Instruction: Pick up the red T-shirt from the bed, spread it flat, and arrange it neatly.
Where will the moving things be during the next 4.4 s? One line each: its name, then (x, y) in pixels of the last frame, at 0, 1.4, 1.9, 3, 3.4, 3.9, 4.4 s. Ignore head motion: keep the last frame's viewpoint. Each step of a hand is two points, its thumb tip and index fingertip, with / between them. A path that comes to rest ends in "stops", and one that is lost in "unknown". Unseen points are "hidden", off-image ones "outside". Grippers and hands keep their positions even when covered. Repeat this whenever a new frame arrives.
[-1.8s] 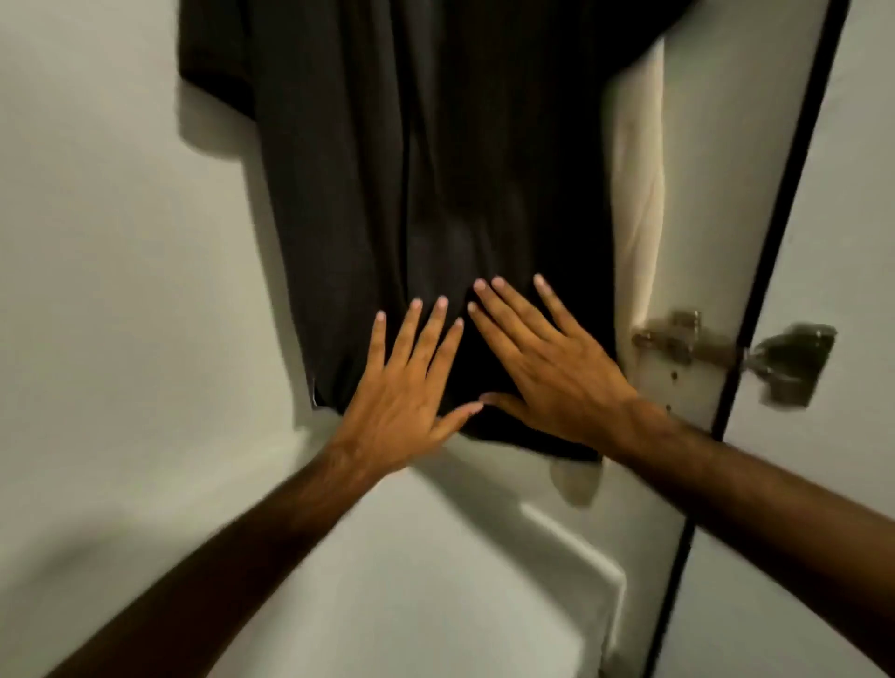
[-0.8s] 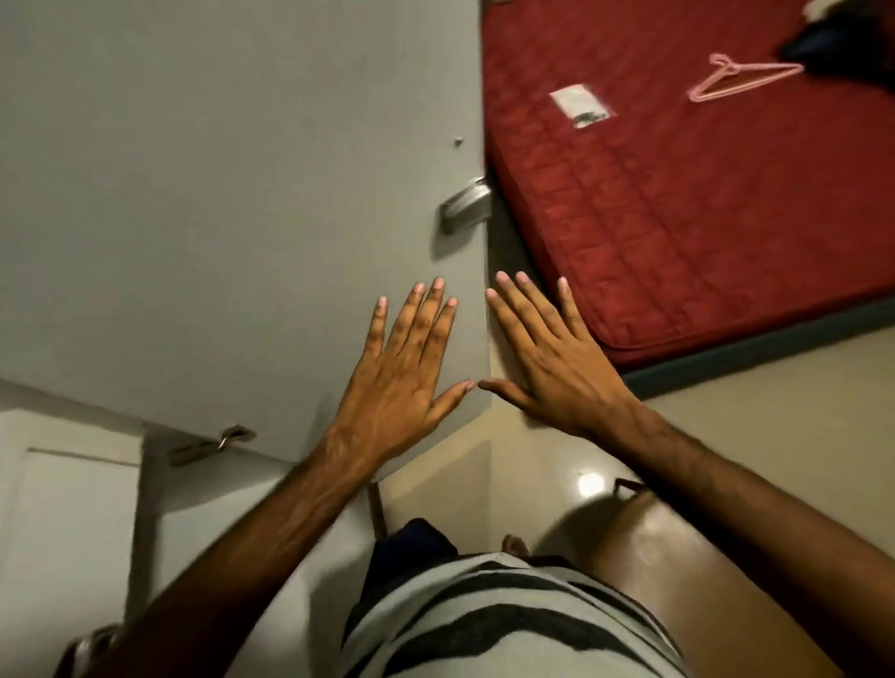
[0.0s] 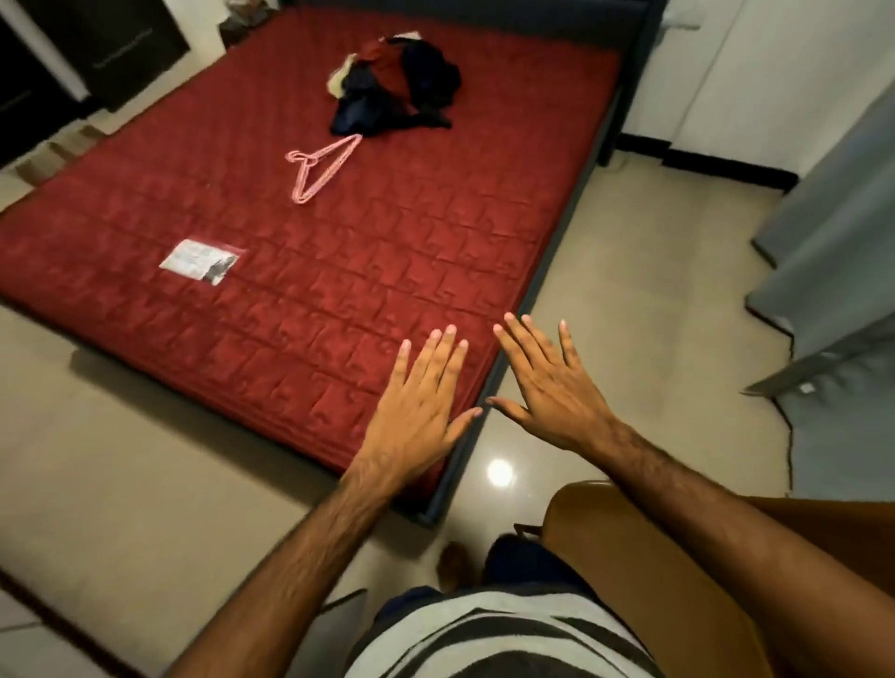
red T-shirt: (387, 66) (387, 66) (387, 66) (387, 66) (389, 80) (409, 52) outside
left hand: (477, 405)/(455, 343) (617, 61)/(596, 41) (558, 18)/(529, 9) (462, 63)/(437, 57) (414, 82)/(397, 84) (424, 65)/(417, 59) outside
right hand: (488, 400)/(504, 332) (629, 51)/(630, 21) (564, 9)/outside (449, 48)/(424, 38) (394, 66)/(378, 48) (418, 36)/(418, 32) outside

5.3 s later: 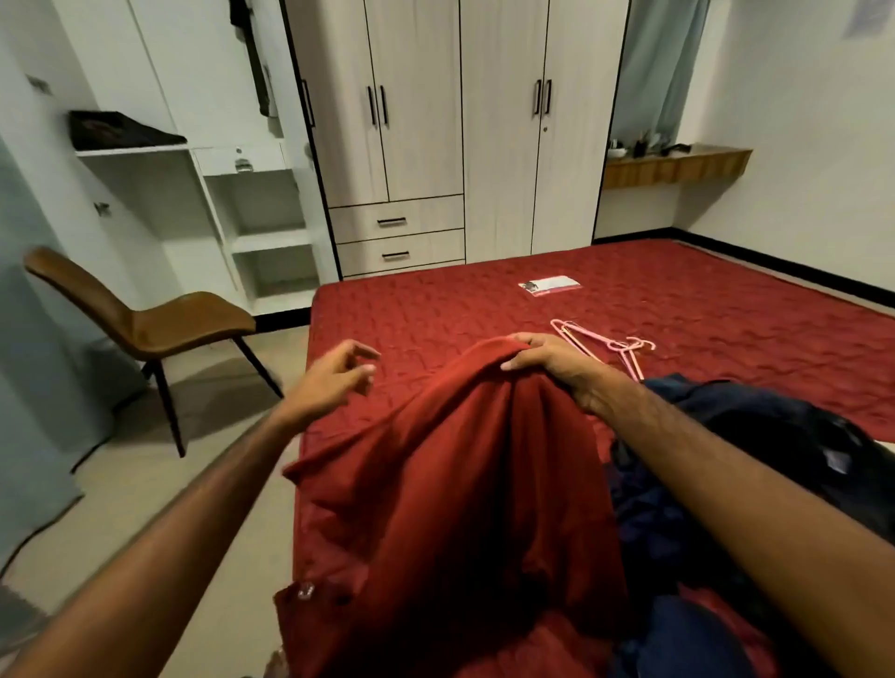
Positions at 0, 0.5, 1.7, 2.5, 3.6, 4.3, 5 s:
red T-shirt: (468, 510) (427, 536) (436, 248) (463, 388) (434, 428) (427, 416) (430, 416)
left hand: (371, 370)/(376, 366) (425, 370)/(439, 367) outside/(270, 1) (291, 165)/(282, 165) (373, 338)/(367, 339) (379, 344)/(370, 353) (396, 485)/(393, 454)
right hand: (505, 374)/(490, 354) (479, 390)/(467, 358) (516, 86)/(504, 89) (567, 200)/(575, 191) (476, 325)/(484, 336) (473, 337)/(486, 348) (448, 461)/(440, 439)

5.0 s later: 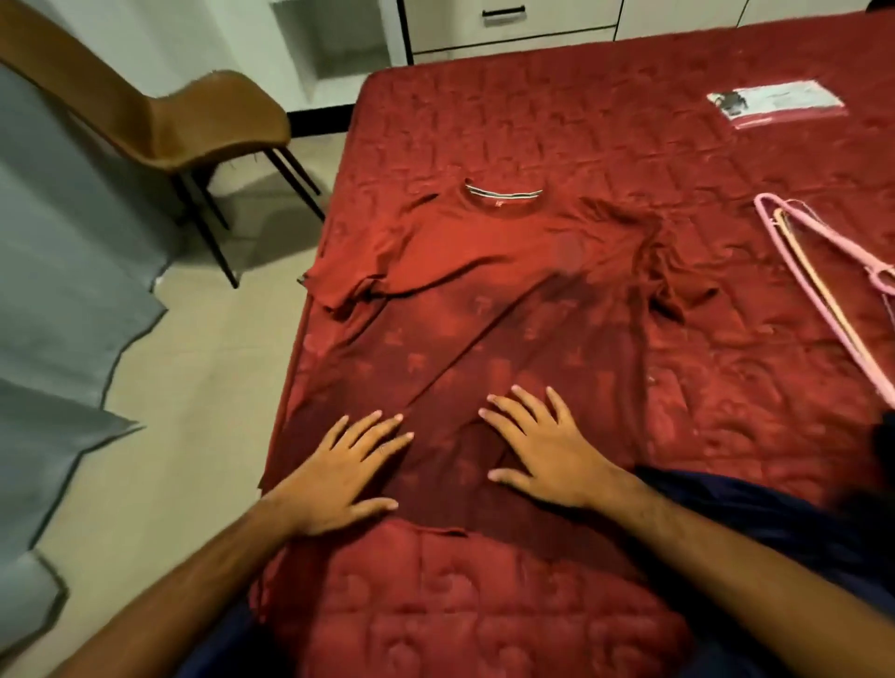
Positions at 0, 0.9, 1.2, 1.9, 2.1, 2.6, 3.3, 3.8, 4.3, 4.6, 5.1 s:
red T-shirt: (482, 363) (479, 401) (480, 426) (475, 386) (470, 351) (467, 316) (442, 297) (491, 324) (490, 333) (510, 330) (501, 354)
left hand: (396, 502)/(405, 435) (324, 494)/(346, 463) (348, 563)/(357, 552) (345, 291)/(321, 271) (349, 273)/(330, 251) (331, 247)/(321, 252) (364, 231)/(366, 223) (460, 231)/(446, 208) (462, 216)/(442, 192) (588, 270)/(597, 238) (643, 335)/(658, 302)
right hand: (489, 477)/(488, 420) (600, 570)/(576, 504) (698, 605)/(697, 607) (453, 296)/(442, 287) (424, 227)/(426, 210) (388, 243)/(389, 238) (447, 184)/(443, 176) (560, 199)/(573, 206) (643, 236)/(653, 224) (660, 277)/(684, 282) (663, 297)/(686, 306)

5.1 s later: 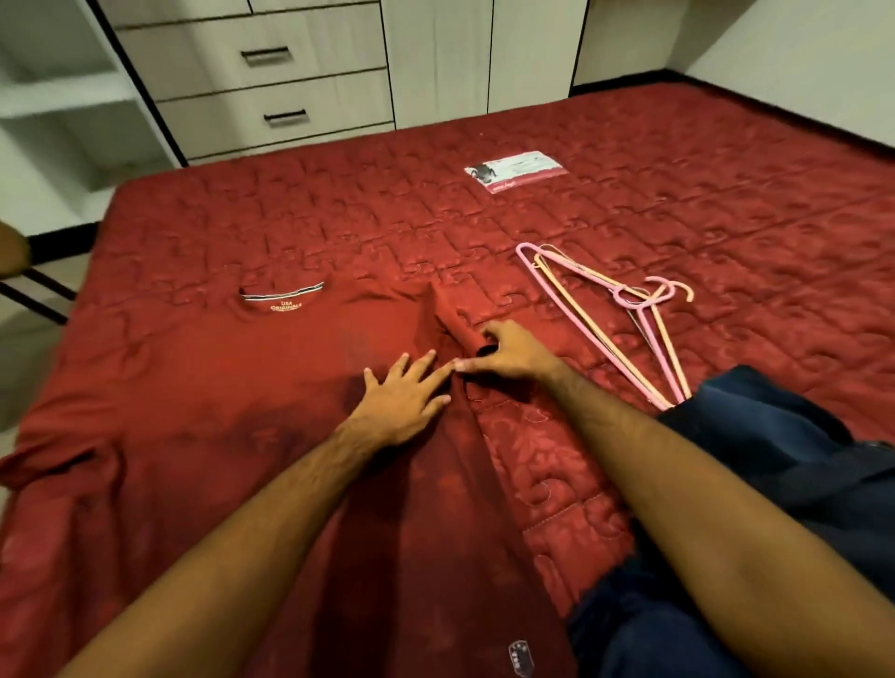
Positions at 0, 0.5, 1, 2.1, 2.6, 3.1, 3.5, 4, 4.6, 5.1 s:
red T-shirt: (301, 468) (310, 473) (300, 536) (251, 600) (239, 620) (237, 618) (247, 587) (248, 582) (238, 599) (257, 569)
left hand: (447, 398)/(453, 361) (473, 415)/(465, 364) outside/(285, 593) outside outside outside outside outside outside outside
right hand: (451, 357)/(479, 359) (509, 356)/(513, 334) (431, 534)/(417, 492) outside outside outside outside outside outside outside

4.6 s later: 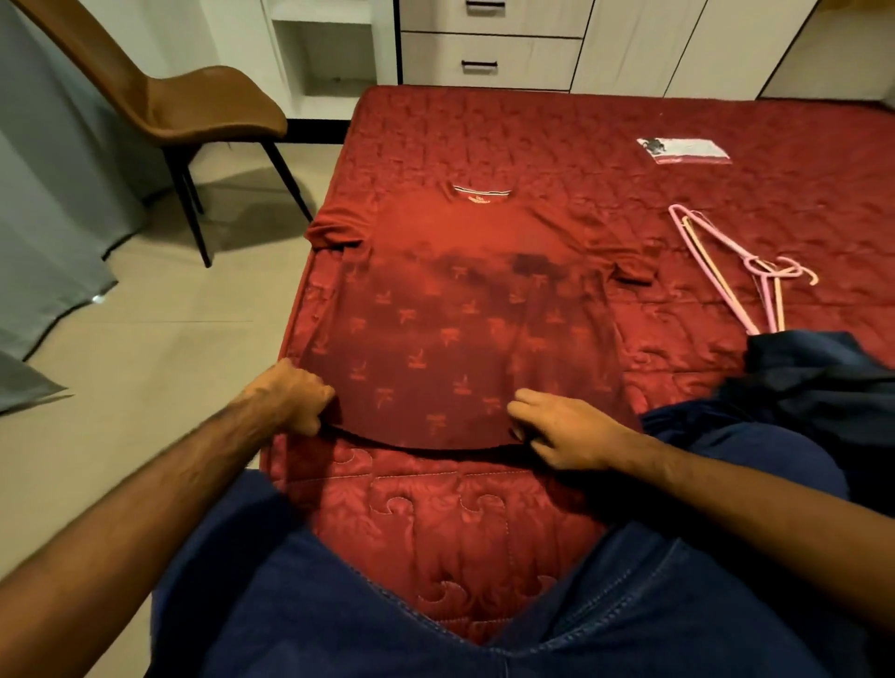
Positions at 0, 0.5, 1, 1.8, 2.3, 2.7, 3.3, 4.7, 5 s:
red T-shirt: (468, 319) (471, 317) (479, 321) (474, 332) (459, 285) (478, 274) stops
pink plastic hanger: (734, 268) (734, 268) (734, 268) (734, 268) (734, 268) (734, 268) (710, 249) (689, 207) (557, 145)
left hand: (313, 416)/(321, 401) (491, 462)/(487, 408) (354, 429)/(379, 400) (391, 307)/(381, 287) (328, 235)/(318, 237) (511, 231)/(518, 227) (575, 237)/(580, 226) (603, 211)/(593, 214) (509, 119)/(527, 119)
right hand: (536, 442)/(522, 429) (594, 449)/(574, 434) (605, 466)/(597, 462) (458, 313)/(447, 297) (412, 228)/(417, 214) (625, 230)/(641, 216) (693, 247)/(693, 244) (662, 213)/(661, 213) (536, 179)/(537, 176)

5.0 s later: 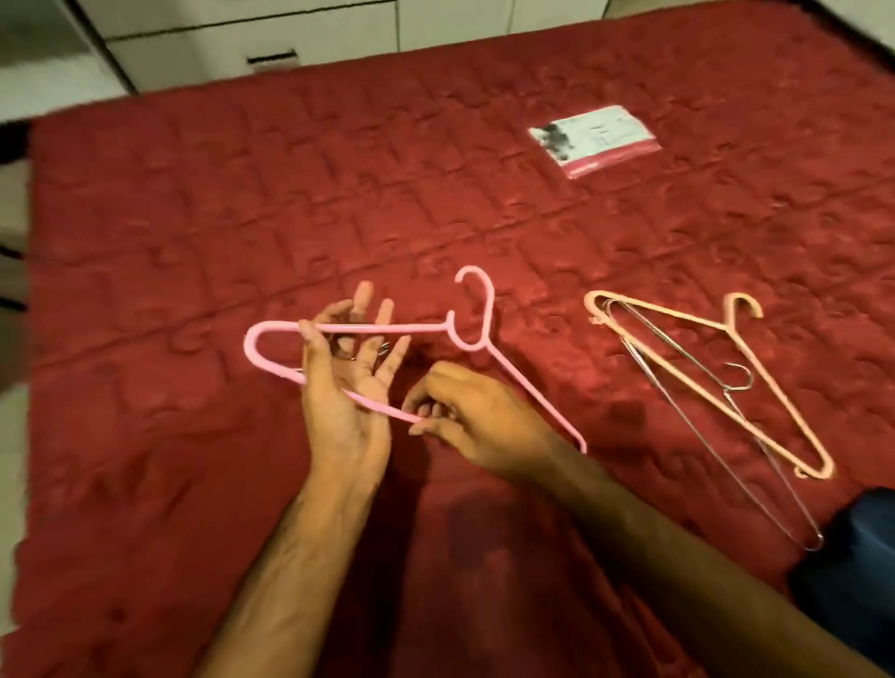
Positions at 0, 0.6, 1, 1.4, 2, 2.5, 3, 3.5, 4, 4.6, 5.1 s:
red T-shirt: (371, 538) (371, 538) (371, 538) (357, 561) (353, 562) (354, 558) (344, 548) (339, 550) (335, 557) (348, 553) (344, 549)
pink plastic hanger: (434, 366) (274, 494) (400, 250) (356, 228) (258, 338) (346, 353) (339, 341) (337, 344) (328, 356) (297, 357) (291, 344)
left hand: (311, 319)/(351, 302) (118, 352)/(180, 354) (322, 423)/(317, 399) (313, 412)/(306, 398) (307, 401)/(300, 396) (298, 420)/(291, 410) (194, 425)/(200, 392) (173, 419)/(172, 421) (255, 392)/(249, 355) (237, 408)/(218, 400) (231, 394)/(209, 383)
right hand: (413, 426)/(412, 408) (340, 354)/(343, 389) (495, 267)/(475, 281) (460, 222)/(441, 238) (314, 268)/(312, 280) (366, 299)/(364, 308) (378, 286)/(377, 294) (379, 280)/(364, 290) (314, 317)/(319, 293) (304, 303)/(292, 291) (365, 346)/(374, 334)

